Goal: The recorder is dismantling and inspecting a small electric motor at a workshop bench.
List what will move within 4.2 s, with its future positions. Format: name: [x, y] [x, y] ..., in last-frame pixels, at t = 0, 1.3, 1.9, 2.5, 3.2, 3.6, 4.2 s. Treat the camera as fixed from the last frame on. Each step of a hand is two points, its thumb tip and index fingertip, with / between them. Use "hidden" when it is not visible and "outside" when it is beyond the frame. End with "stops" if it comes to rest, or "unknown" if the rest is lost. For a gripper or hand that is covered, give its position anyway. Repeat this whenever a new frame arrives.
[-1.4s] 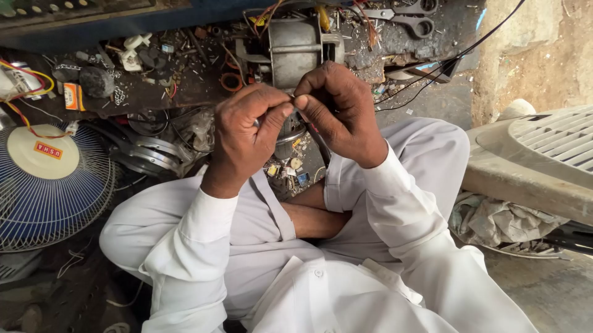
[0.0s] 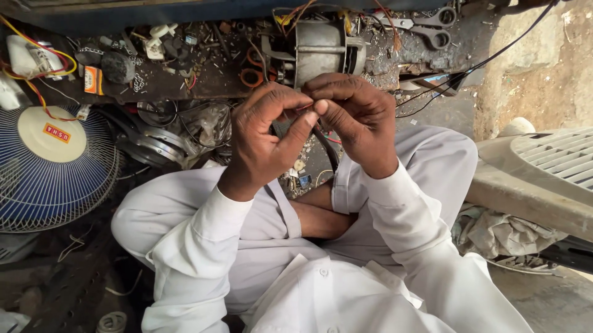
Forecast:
short thin copper wire: [308, 105] hidden hidden hidden [316, 89] [409, 29] hidden
left hand: [311, 108]/[307, 101] [316, 103]/[319, 95] [316, 87]/[316, 85] [312, 92]/[311, 84] [303, 83]/[304, 89] [204, 54]/[204, 44] [124, 47]/[97, 35]
right hand: [319, 106]/[317, 95] [330, 101]/[323, 104] [342, 87]/[333, 89] [316, 95]/[309, 89] [328, 89]/[331, 96] [413, 53]/[403, 66] [400, 40]/[394, 39]

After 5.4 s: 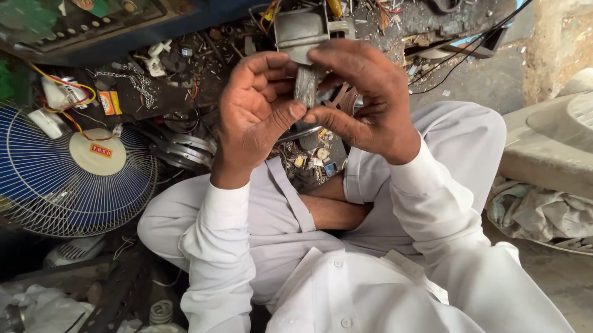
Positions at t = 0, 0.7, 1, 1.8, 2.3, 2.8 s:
small grey electric motor: [303, 32] [320, 36] [318, 34] [325, 50] stops
grey round stone piece: [306, 87] [369, 29] hidden hidden hidden hidden
left hand: [299, 105]/[282, 61] [314, 74]/[319, 3] [311, 68]/[317, 4] [311, 66]/[318, 16] [298, 58]/[313, 23] [309, 62]/[316, 27]
right hand: [307, 120]/[315, 53] [373, 32]/[369, 15] [373, 27]/[372, 25] [384, 40]/[384, 39] [389, 35]/[385, 39] [377, 40]/[371, 38]

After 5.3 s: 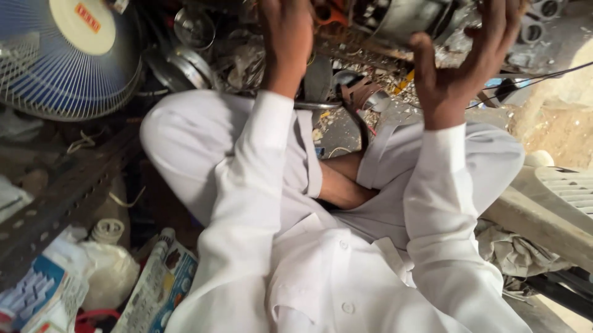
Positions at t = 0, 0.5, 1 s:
small grey electric motor: [410, 19] [410, 19] [402, 35]
left hand: outside/[316, 15] [384, 43]/outside [376, 42]/[387, 13]
right hand: [413, 43]/outside [503, 44]/[489, 54] [480, 33]/[473, 43]

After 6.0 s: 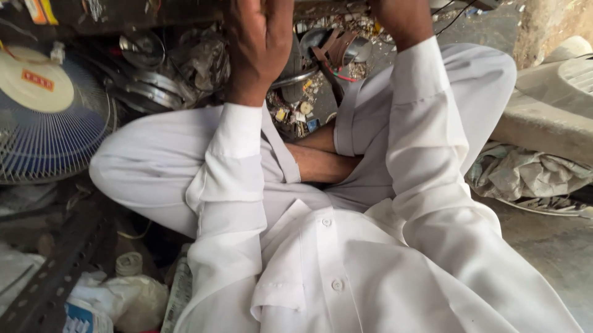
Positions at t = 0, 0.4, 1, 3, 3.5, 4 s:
left hand: outside [164, 6]/[182, 28] [180, 1]/[196, 17] outside/[209, 5] outside/[195, 6] outside

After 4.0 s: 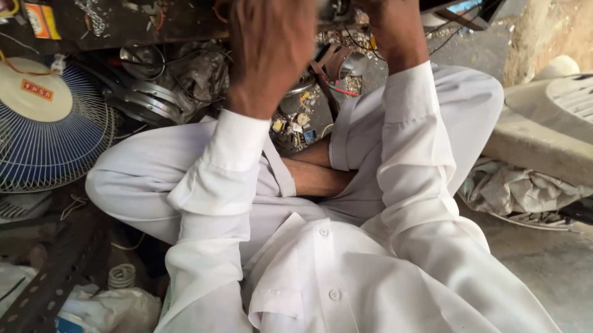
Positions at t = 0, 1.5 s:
small grey electric motor: [332, 9] [315, 20]
left hand: [308, 3]/outside [307, 77]/[302, 38]
right hand: outside [350, 47]/outside

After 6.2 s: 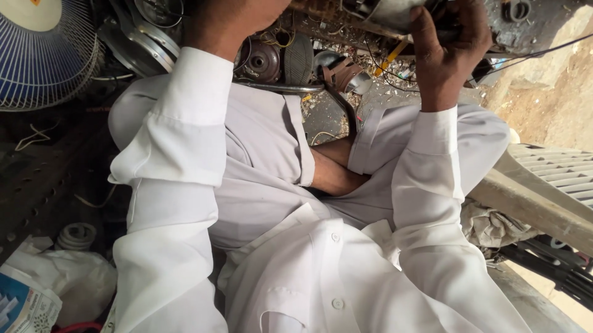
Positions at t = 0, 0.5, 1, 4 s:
grey round stone piece: hidden [456, 49] [435, 43] [432, 42]
right hand: [417, 7]/outside [467, 19]/[480, 2] [445, 15]/outside outside

